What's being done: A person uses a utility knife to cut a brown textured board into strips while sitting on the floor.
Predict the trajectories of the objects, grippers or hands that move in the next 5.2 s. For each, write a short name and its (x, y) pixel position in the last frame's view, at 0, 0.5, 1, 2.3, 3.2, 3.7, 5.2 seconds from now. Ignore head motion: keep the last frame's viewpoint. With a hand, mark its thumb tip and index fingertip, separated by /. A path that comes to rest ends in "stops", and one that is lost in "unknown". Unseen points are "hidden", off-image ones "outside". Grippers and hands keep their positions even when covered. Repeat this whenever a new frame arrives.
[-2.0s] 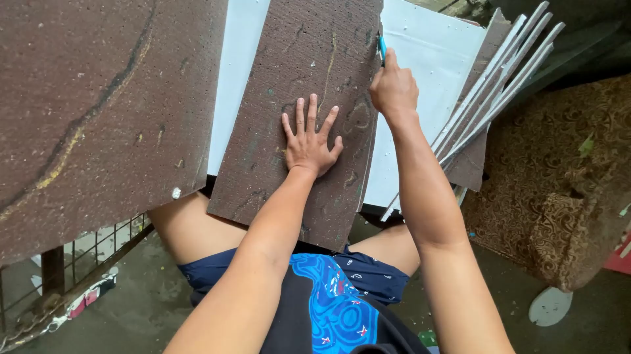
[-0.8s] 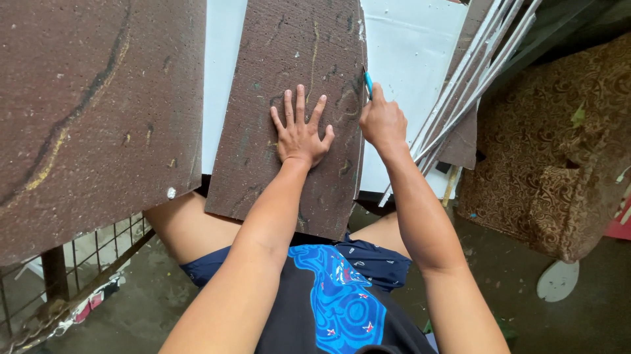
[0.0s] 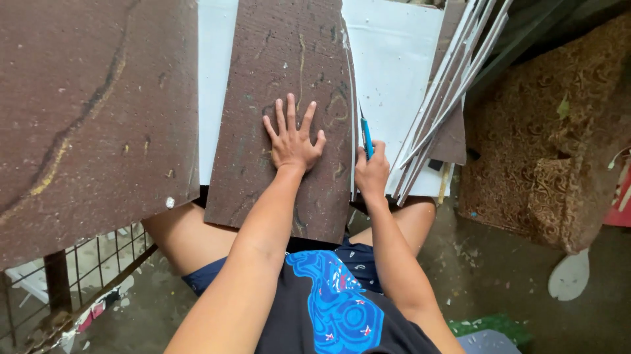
blue utility knife: (366, 135) (376, 127) (375, 110) outside outside outside (371, 146)
thin brown and white strip: (353, 103) (353, 103) (353, 103) (357, 90) (357, 98) (439, 102) (443, 87)
left hand: (322, 134)/(314, 102) (321, 136)/(314, 104) (321, 135)/(315, 103) (321, 132)/(315, 99) (320, 130)/(311, 100) (323, 132)/(314, 101) (259, 128)/(246, 105)
right hand: (361, 149)/(369, 146) (369, 140)/(377, 142) (370, 122)/(380, 125) outside outside outside (350, 156)/(357, 159)

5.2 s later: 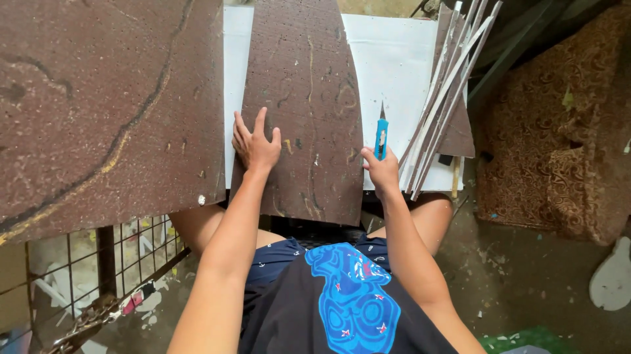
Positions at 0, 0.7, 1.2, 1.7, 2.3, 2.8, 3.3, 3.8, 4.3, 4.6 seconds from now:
blue utility knife: (381, 138) (387, 131) (377, 145) (377, 143) (377, 158) (343, 44) (335, 29) stops
narrow brown textured board: (301, 106) (299, 101) (301, 112) (304, 116) (305, 125) (300, 121) stops
left hand: (276, 130)/(264, 109) (270, 140)/(258, 121) (275, 148)/(259, 129) (288, 139)/(267, 120) (317, 133)/(298, 106) (321, 130)/(303, 105) stops
right hand: (361, 148)/(368, 151) (367, 140)/(374, 144) (363, 159)/(369, 162) (364, 157)/(371, 161) (364, 165)/(369, 168) (343, 62)/(344, 49) (336, 49)/(337, 32) stops

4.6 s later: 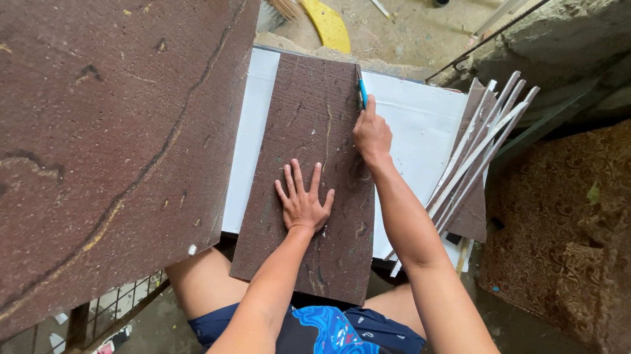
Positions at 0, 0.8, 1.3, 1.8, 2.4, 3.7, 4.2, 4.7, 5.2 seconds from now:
blue utility knife: (363, 93) (362, 90) (363, 91) (364, 95) (365, 97) (366, 108) (368, 112) (369, 117) (369, 122)
right hand: (363, 113)/(368, 97) (362, 111)/(370, 93) (364, 112)/(371, 95) (363, 115)/(371, 99) (364, 119)/(372, 104) (366, 129)/(374, 115) (367, 133)/(375, 119) (368, 139)/(375, 125) (368, 143)/(376, 130)

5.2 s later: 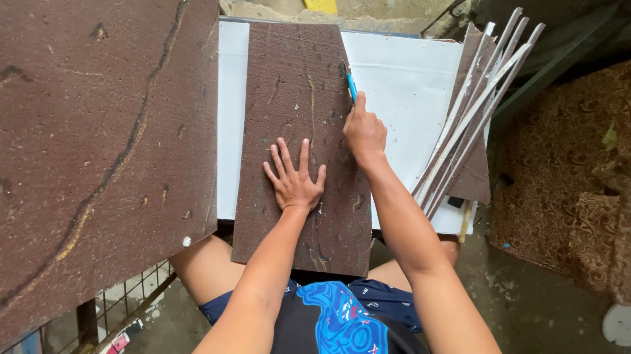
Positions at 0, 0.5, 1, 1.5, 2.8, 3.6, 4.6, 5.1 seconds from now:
blue utility knife: (352, 88) (354, 95) (355, 99) (357, 106) (363, 121) (362, 118) (363, 126) (364, 129)
right hand: (353, 112)/(360, 97) (356, 118)/(362, 102) (357, 124)/(364, 107) (358, 130)/(366, 114) (363, 144)/(370, 125) (364, 149)/(362, 115) (365, 158)/(362, 125) (367, 162)/(366, 129)

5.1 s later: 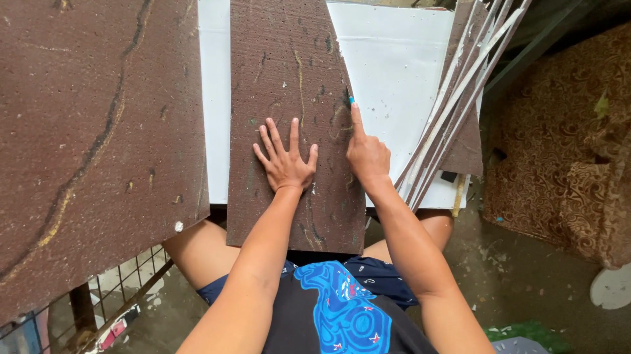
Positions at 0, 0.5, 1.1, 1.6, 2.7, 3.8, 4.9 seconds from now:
blue utility knife: (352, 104) (353, 109) (354, 113) (355, 118) (356, 128) (356, 138) (358, 151)
right hand: (357, 139)/(354, 104) (356, 143)/(354, 108) (357, 147)/(355, 113) (357, 152)/(356, 119) (358, 160)/(357, 127) (359, 170)/(358, 137) (359, 183)/(359, 149)

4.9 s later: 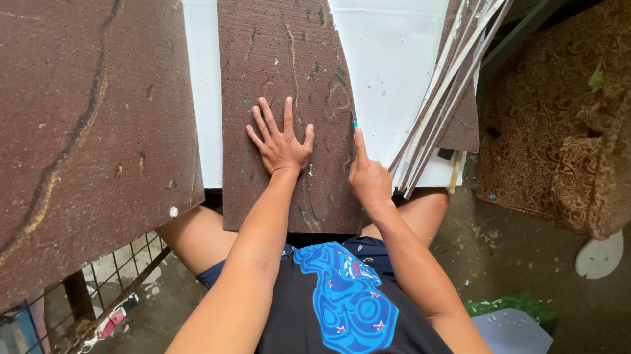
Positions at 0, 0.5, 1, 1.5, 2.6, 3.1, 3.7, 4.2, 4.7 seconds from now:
blue utility knife: (356, 129) (356, 134) (358, 140) (358, 148) (378, 175) (371, 141) (373, 107) (371, 112) (358, 129)
narrow brown textured board: (288, 98) (288, 98) (288, 98) (288, 98) (288, 96) (285, 87) (277, 76) (275, 64) (274, 67)
right hand: (358, 162)/(357, 127) (358, 165)/(358, 132) (360, 172)/(360, 139) (359, 180)/(360, 146) (376, 194)/(374, 188) (370, 158)/(367, 156) (371, 125)/(369, 120) (368, 127)/(364, 126) (356, 149)/(360, 129)

